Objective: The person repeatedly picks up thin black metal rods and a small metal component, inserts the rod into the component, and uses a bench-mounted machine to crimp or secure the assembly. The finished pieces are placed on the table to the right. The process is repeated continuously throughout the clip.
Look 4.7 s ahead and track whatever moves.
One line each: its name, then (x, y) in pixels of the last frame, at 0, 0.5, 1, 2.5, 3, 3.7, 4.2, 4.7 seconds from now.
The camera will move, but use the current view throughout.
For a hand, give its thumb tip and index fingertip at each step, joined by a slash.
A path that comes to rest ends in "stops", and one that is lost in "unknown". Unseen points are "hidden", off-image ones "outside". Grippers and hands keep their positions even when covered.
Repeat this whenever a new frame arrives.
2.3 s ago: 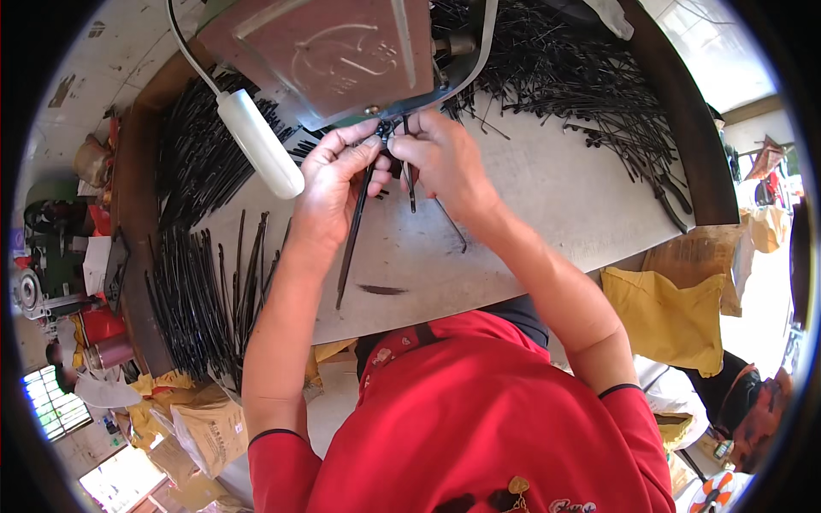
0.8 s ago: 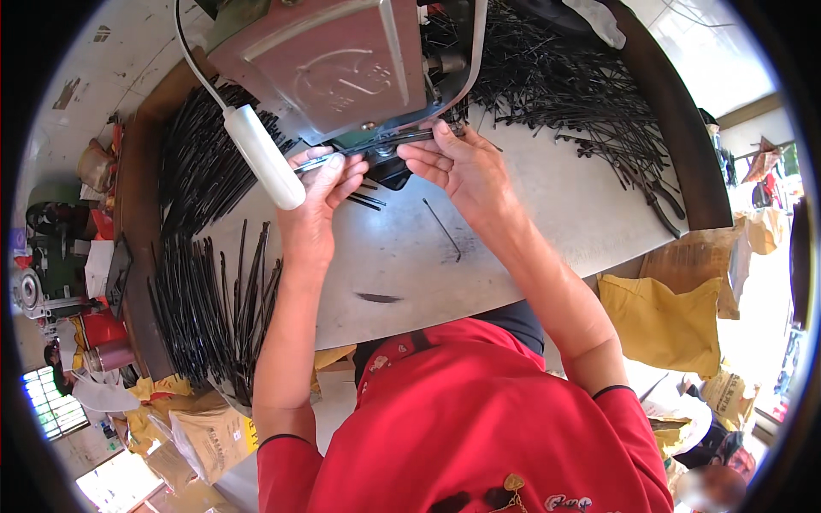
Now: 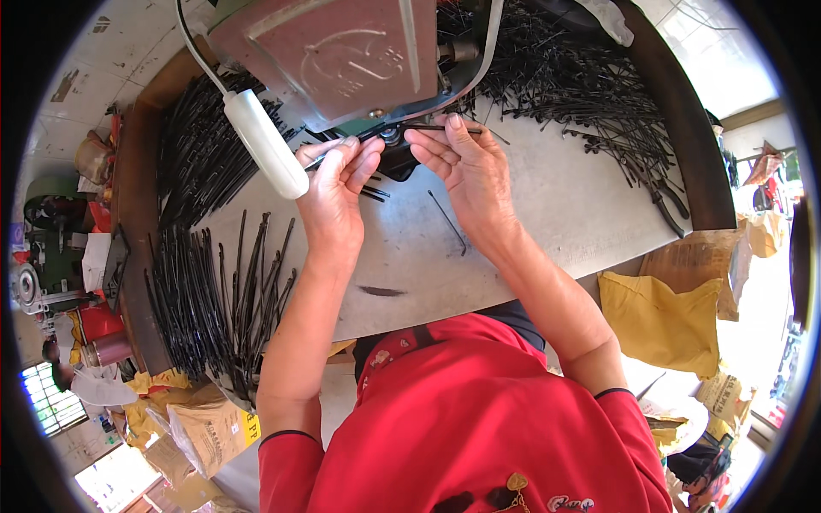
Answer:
black folding umbrella rib: (382, 128) (377, 130) (380, 129) (438, 146) (448, 147) (437, 219) (359, 258) (377, 222)
left hand: (347, 144)/(337, 145) (338, 147)/(338, 150) (343, 142)/(338, 145) (207, 260)/(171, 242) unknown
right hand: (459, 115)/(444, 122) (446, 115)/(437, 125) (458, 112)/(444, 121) (529, 129)/(509, 132) (518, 125)/(502, 137) (497, 210)/(478, 209) (603, 151)/(595, 138) (414, 175)/(418, 175)

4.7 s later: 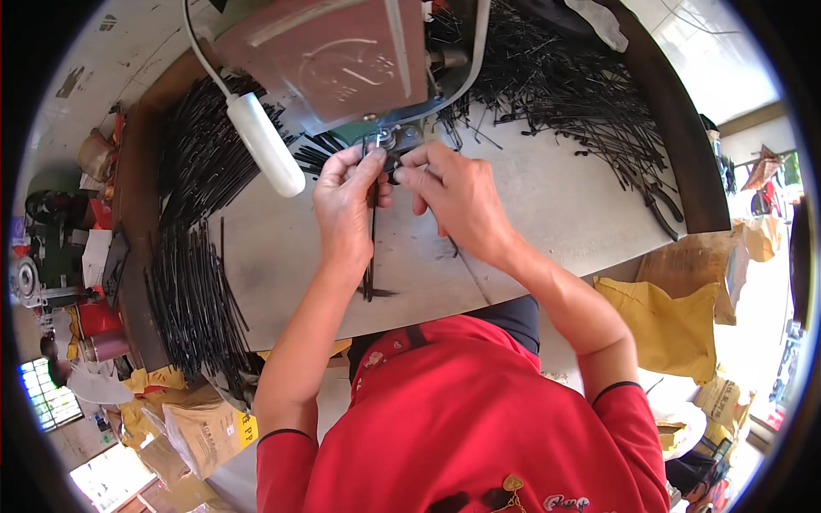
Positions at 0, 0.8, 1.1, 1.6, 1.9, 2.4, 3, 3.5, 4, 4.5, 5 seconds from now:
black folding umbrella rib: (372, 224) (370, 221) (371, 222) (374, 220) (365, 220) (362, 218) (366, 218) (371, 222) (367, 223) (397, 232) (399, 218)
thin black metal rod: (455, 248) (432, 232) (434, 230) (436, 227) (442, 217) (438, 226) (447, 217) (452, 214) (455, 214) (448, 227) (452, 215)
right hand: (409, 178)/(412, 178) (398, 144)/(396, 154) (398, 141)/(394, 151) (399, 139)/(392, 149) (394, 137)/(392, 144) (393, 140)/(393, 153) (396, 139)/(392, 149) (398, 138)/(394, 148) (394, 137)/(390, 144) (412, 161)/(403, 170) (408, 149)/(403, 163)

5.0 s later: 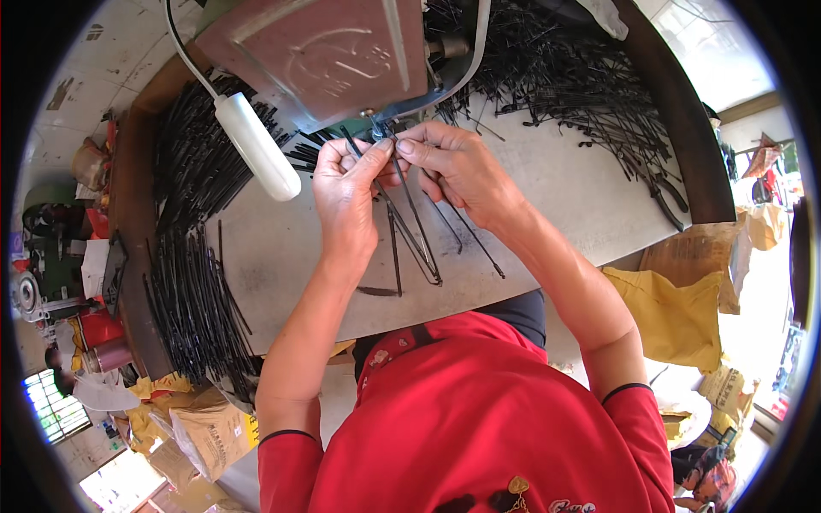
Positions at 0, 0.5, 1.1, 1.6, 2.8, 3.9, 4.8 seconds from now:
black folding umbrella rib: (400, 215) (399, 215) (379, 244) hidden hidden hidden hidden
left hand: (385, 142)/(367, 150) (387, 138)/(367, 147) (375, 160)/(354, 164) (237, 250)/(230, 228) (366, 148)/(363, 128) (368, 151)/(371, 131) (368, 149)/(369, 131)
right hand: (407, 144)/(401, 158) (405, 140)/(397, 153) (402, 159)/(397, 170) (479, 226)/(477, 220) (409, 155)/(412, 147) (408, 160)/(407, 146) (421, 169)/(413, 147)

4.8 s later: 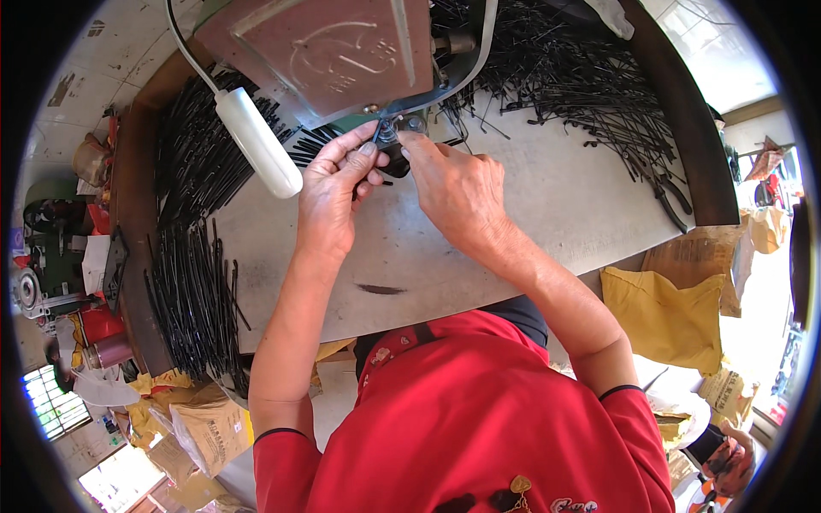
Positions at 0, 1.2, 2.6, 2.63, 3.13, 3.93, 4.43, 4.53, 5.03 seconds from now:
short black metal strut: (369, 156) (418, 184) (417, 171) (417, 170) (414, 164) (413, 166) (418, 159) (418, 162) (408, 170)
black folding umbrella rib: hidden hidden (370, 211) (369, 211) (370, 209) (368, 218) (358, 218) (385, 216) (389, 215)
left hand: (372, 146)/(374, 128) (413, 193)/(411, 179) (376, 143)/(375, 128) (375, 143)/(375, 128) (376, 142)/(375, 128) (377, 140)/(378, 127) (371, 148)/(368, 146) (379, 168)/(377, 162) (392, 204)/(388, 183)
right hand: (426, 167)/(418, 145) (453, 171)/(445, 161) (401, 146)/(402, 155) (402, 145)/(402, 153) (400, 139)/(399, 141) (398, 141)/(399, 141) (399, 133)/(401, 144) (398, 139)/(402, 149) (398, 163)/(398, 157)

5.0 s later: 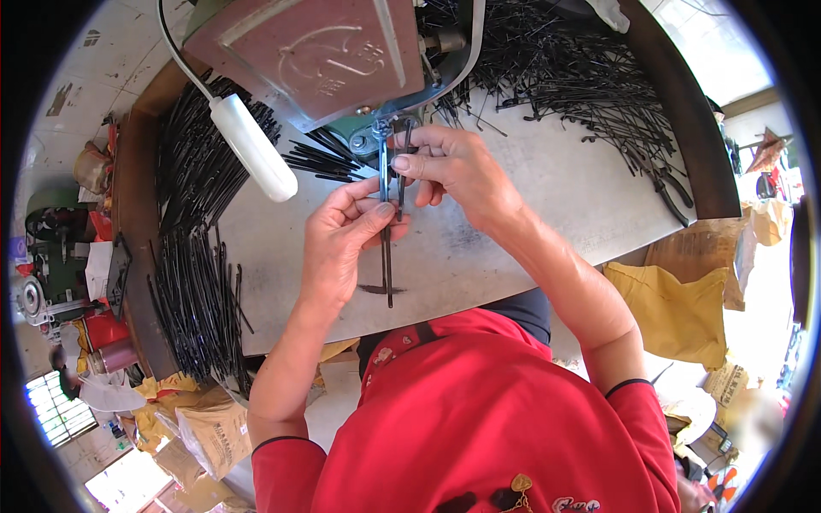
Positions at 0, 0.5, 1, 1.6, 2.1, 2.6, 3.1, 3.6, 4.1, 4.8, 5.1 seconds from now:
black folding umbrella rib: (386, 215) (387, 153) (377, 122) (380, 116) (332, 213) (360, 227) (365, 214) (368, 213) (366, 210) (396, 226) (403, 221)
thin black metal rod: hidden hidden hidden hidden hidden (504, 137) (436, 222) (436, 222) (441, 217) (456, 217) (460, 219)
left hand: (388, 204)/(385, 183) (354, 178)/(349, 160) (333, 145)/(324, 145) (329, 143)/(318, 141) (281, 151)/(292, 141) (335, 157)/(342, 155) (374, 140)/(373, 135) (375, 134)/(373, 129) (374, 134)/(371, 127) (390, 150)/(374, 159) (391, 146)/(375, 154)
right hand: (394, 163)/(394, 157) (433, 121)/(429, 132) (453, 106)/(437, 113) (449, 84)/(433, 93) (548, 139)/(547, 130) (530, 157)/(528, 143) (395, 139)/(396, 147) (395, 133)/(392, 142) (392, 131)/(388, 140) (413, 156)/(403, 160) (413, 158)/(402, 163)

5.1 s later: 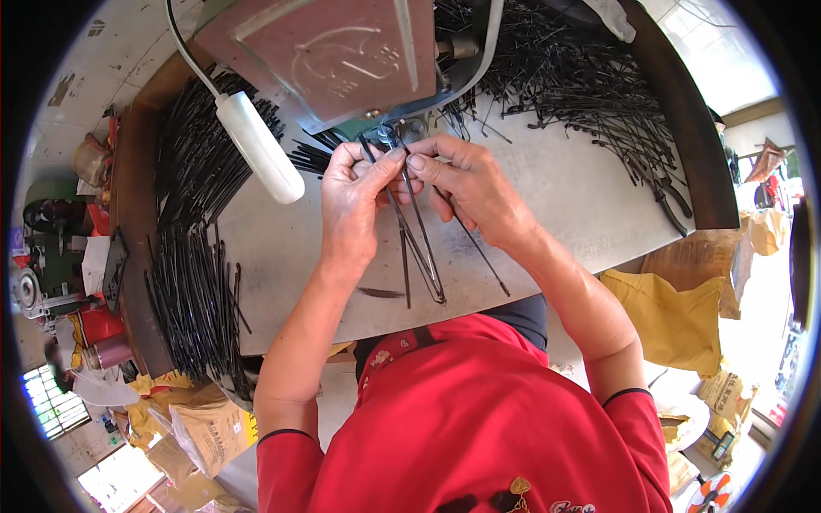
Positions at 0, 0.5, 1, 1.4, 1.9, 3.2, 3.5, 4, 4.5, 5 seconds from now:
black folding umbrella rib: (407, 226) (416, 208) (413, 211) (407, 213) (392, 220) hidden hidden hidden hidden hidden
thin black metal rod: (463, 224) (452, 217) (448, 221) (444, 222) (426, 233) hidden hidden hidden hidden hidden
short black metal strut: hidden hidden hidden hidden hidden hidden (412, 180) (370, 156) (368, 160) (366, 164)
left hand: (397, 149)/(380, 157) (393, 140)/(380, 147) (389, 139)/(376, 147) (388, 144)/(377, 154) (379, 145)/(368, 150) (435, 177)/(433, 175) (403, 190)/(399, 179) (373, 150)/(370, 132) stops
right hand: (419, 162)/(407, 167) (412, 147)/(399, 152) (411, 147)/(396, 151) (408, 149)/(394, 154) (400, 155)/(385, 158) (530, 178)/(515, 159) (511, 171)/(500, 148) (413, 164)/(413, 157) (432, 163)/(426, 152) (427, 162)/(425, 151)

